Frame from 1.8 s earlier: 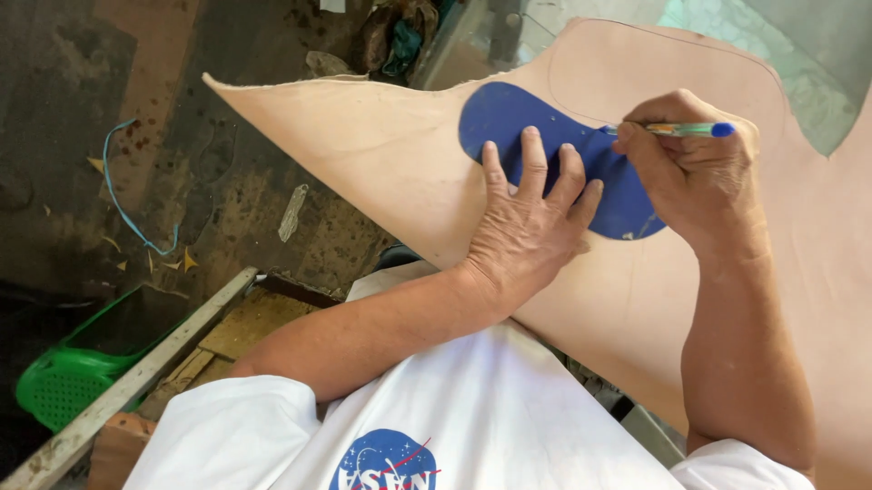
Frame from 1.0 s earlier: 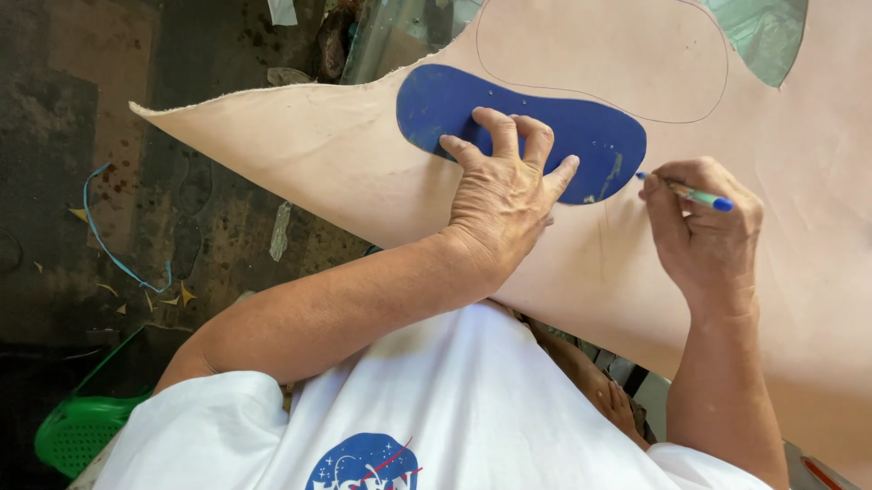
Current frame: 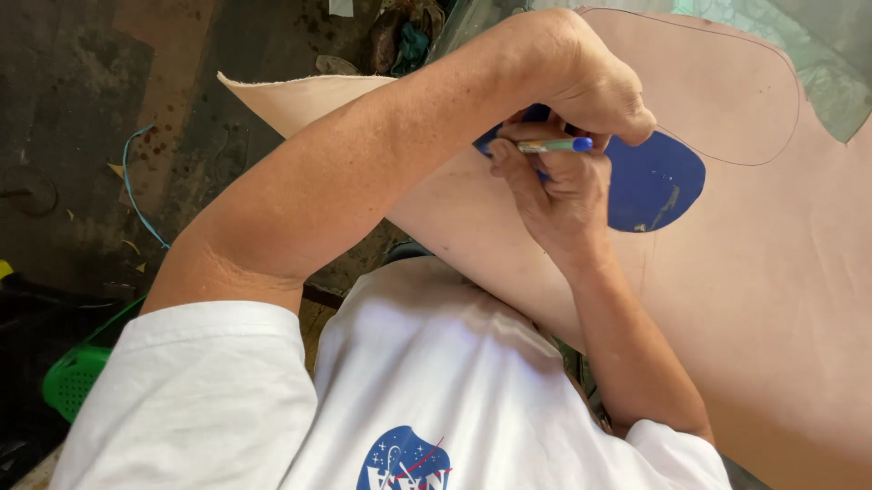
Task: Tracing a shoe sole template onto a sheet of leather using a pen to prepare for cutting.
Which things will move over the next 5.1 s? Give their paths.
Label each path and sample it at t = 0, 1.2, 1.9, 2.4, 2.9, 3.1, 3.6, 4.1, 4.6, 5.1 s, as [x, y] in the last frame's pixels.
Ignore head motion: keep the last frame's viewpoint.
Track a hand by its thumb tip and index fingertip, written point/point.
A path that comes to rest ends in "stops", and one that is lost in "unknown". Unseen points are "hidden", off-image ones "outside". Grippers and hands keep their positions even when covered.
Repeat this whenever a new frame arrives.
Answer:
blue shoe sole template: [589, 169] [589, 169] [589, 169] [589, 169] [589, 169] [589, 169] [589, 169] [575, 159] [656, 166] [634, 156]
blue ballpoint pen: [540, 146] [745, 224] [737, 211] [751, 197] [738, 198] [738, 199] [793, 222] [782, 216] [800, 226] [792, 231]
left hand: [635, 128]/[586, 157] [571, 150]/[600, 167] [570, 169]/[605, 167] [574, 171]/[606, 165] [574, 170]/[603, 164] [578, 167]/[605, 166] [588, 203]/[614, 165] [575, 206]/[626, 108] [642, 143]/[650, 161] [639, 159]/[651, 190]
right hand: [505, 143]/[499, 160] [711, 193]/[715, 205] [702, 182]/[699, 196] [704, 169]/[704, 188] [699, 174]/[700, 186] [699, 172]/[700, 189] [774, 191]/[767, 172] [761, 188]/[770, 170] [812, 199]/[783, 180] [768, 201]/[773, 185]

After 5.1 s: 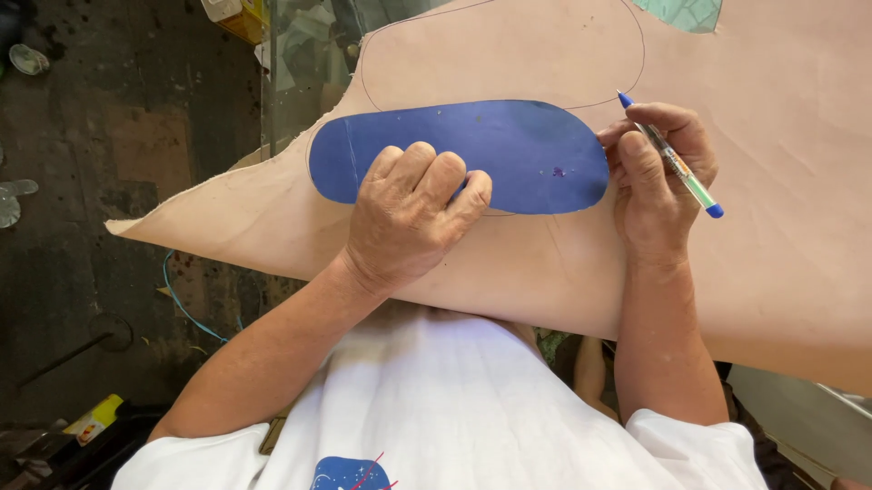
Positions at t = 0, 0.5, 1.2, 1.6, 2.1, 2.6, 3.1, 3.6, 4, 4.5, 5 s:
blue shoe sole template: [459, 154] [468, 141] [463, 142] [440, 173] [434, 245] [446, 170] [456, 159] [444, 158] [435, 159] stops
blue ballpoint pen: [670, 155] [665, 151] [661, 154] [648, 168] [682, 161] [627, 164] [637, 159] [628, 157] [607, 166] stops
left hand: [438, 165]/[465, 188] [442, 152]/[475, 172] [446, 154]/[475, 178] [448, 156]/[445, 154] [454, 226]/[456, 216] [458, 158]/[462, 123] [409, 208]/[409, 194] [401, 210]/[400, 190] [420, 203]/[418, 181] [425, 203]/[423, 185] [426, 203]/[425, 185]
right hand: [630, 135]/[634, 115] [604, 149]/[635, 113] [598, 149]/[631, 115] [616, 163]/[613, 138] [676, 135]/[652, 130] [569, 162]/[592, 131] [581, 147]/[603, 120] [574, 147]/[600, 119] [564, 144]/[588, 125] [559, 151]/[588, 125] [560, 157]/[588, 129]

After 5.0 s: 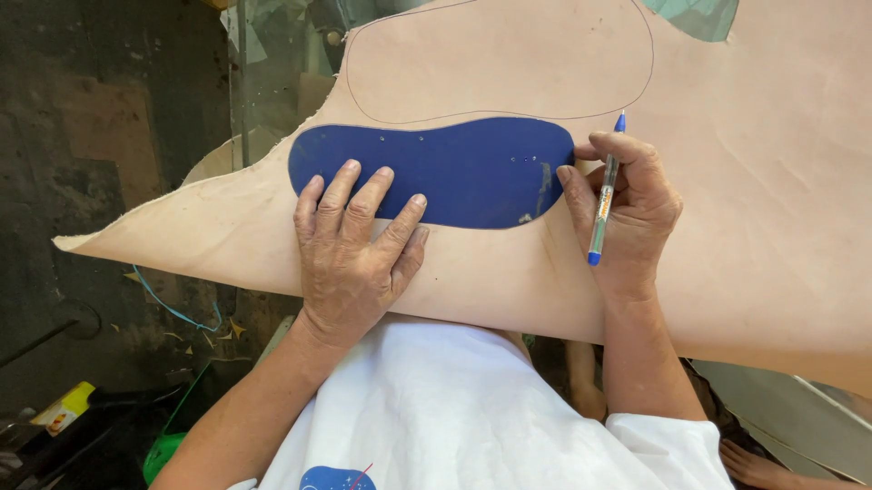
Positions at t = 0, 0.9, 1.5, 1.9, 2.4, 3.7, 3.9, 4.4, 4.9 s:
blue shoe sole template: [432, 173] [429, 174] [429, 174] [429, 174] [423, 212] [515, 53] [526, 54] [508, 60] [508, 62]
blue ballpoint pen: [608, 188] [621, 177] [608, 177] [607, 165] [557, 240] [722, 77] [738, 69] [723, 77] [726, 78]
left hand: [423, 221]/[421, 201] [419, 218]/[417, 200] [414, 218]/[416, 201] [411, 218]/[412, 204] [420, 248]/[411, 223] [436, 149]/[423, 104] [454, 185]/[432, 122] [383, 148]/[355, 97] [380, 142]/[359, 95]
right hand: [562, 171]/[594, 145] [566, 163]/[573, 168] [553, 160]/[557, 170] [553, 155]/[556, 169] [525, 215]/[535, 192] [654, 54]/[683, 33] [671, 58]/[700, 39] [657, 63]/[679, 44] [661, 63]/[678, 49]

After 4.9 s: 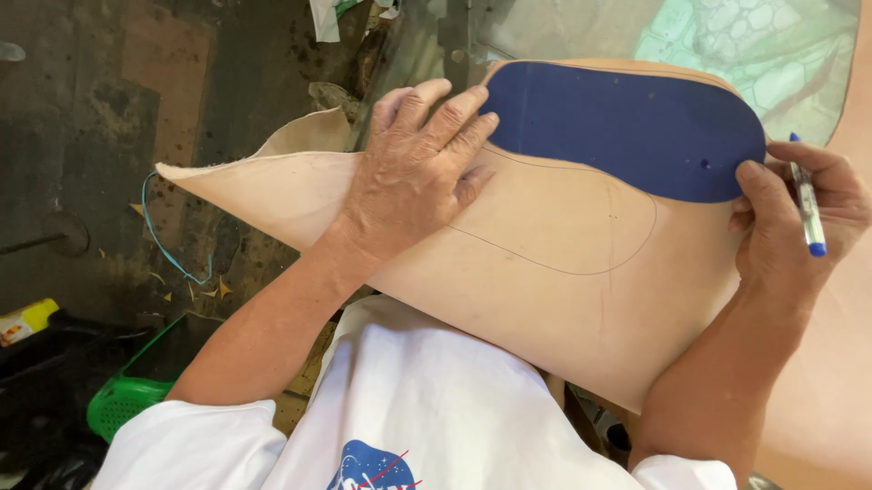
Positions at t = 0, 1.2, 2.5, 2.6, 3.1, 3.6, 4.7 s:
blue ballpoint pen: [807, 196] [779, 181] [789, 187] [789, 186] [784, 173] [792, 182] [858, 211]
left hand: [496, 162]/[491, 116] [523, 139]/[494, 126] [595, 170]/[653, 138] [592, 171]/[653, 139] [588, 172]/[656, 141] [589, 174]/[658, 140] [600, 168]/[656, 143]
right hand: [750, 165]/[770, 158] [734, 161]/[757, 146] [768, 169]/[768, 184] [765, 168]/[767, 181] [755, 147]/[748, 162] [771, 154]/[767, 174] [809, 150]/[797, 148]

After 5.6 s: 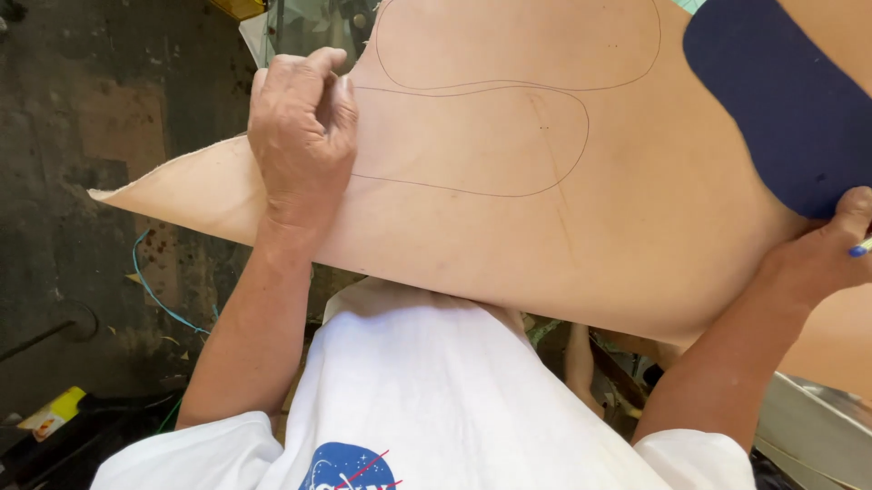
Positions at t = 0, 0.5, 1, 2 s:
blue shoe sole template: [790, 101] [805, 98] [816, 97] [768, 184]
blue ballpoint pen: [862, 248] hidden hidden outside
large beige leather sheet: [619, 167] [620, 164] [611, 164] [644, 249]
left hand: [337, 82]/[342, 56] [319, 79]/[336, 58] [327, 87]/[340, 56] [371, 197]/[360, 173]
right hand: [860, 190]/[863, 185] [860, 194]/[869, 192] [869, 192]/outside outside

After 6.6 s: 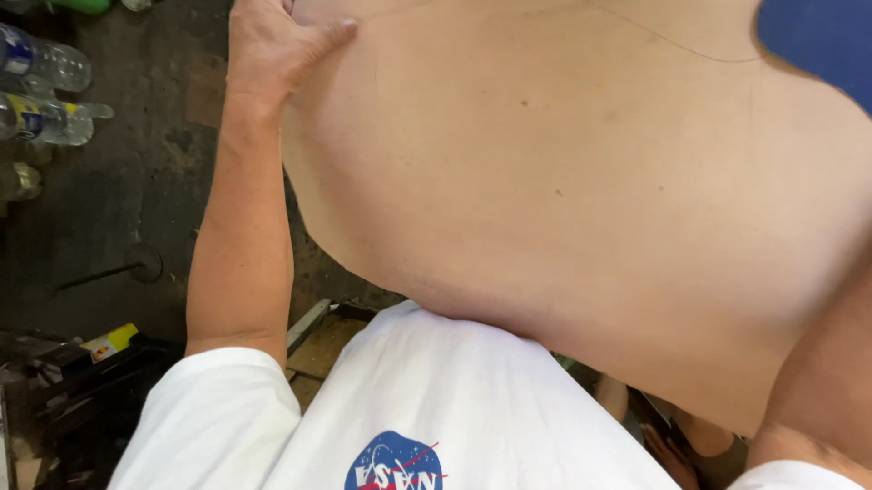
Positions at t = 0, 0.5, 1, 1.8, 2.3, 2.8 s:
blue shoe sole template: hidden hidden [734, 93] [500, 42] stops
blue ballpoint pen: hidden hidden [842, 196] [590, 94] [585, 109] [585, 110]
large beige leather sheet: [599, 177] [618, 186] [600, 182] [578, 138] [578, 138] [557, 124]
left hand: [351, 23]/outside [407, 26]/outside [402, 46]/outside [467, 125]/[473, 79] [468, 123]/[473, 74] [403, 32]/outside

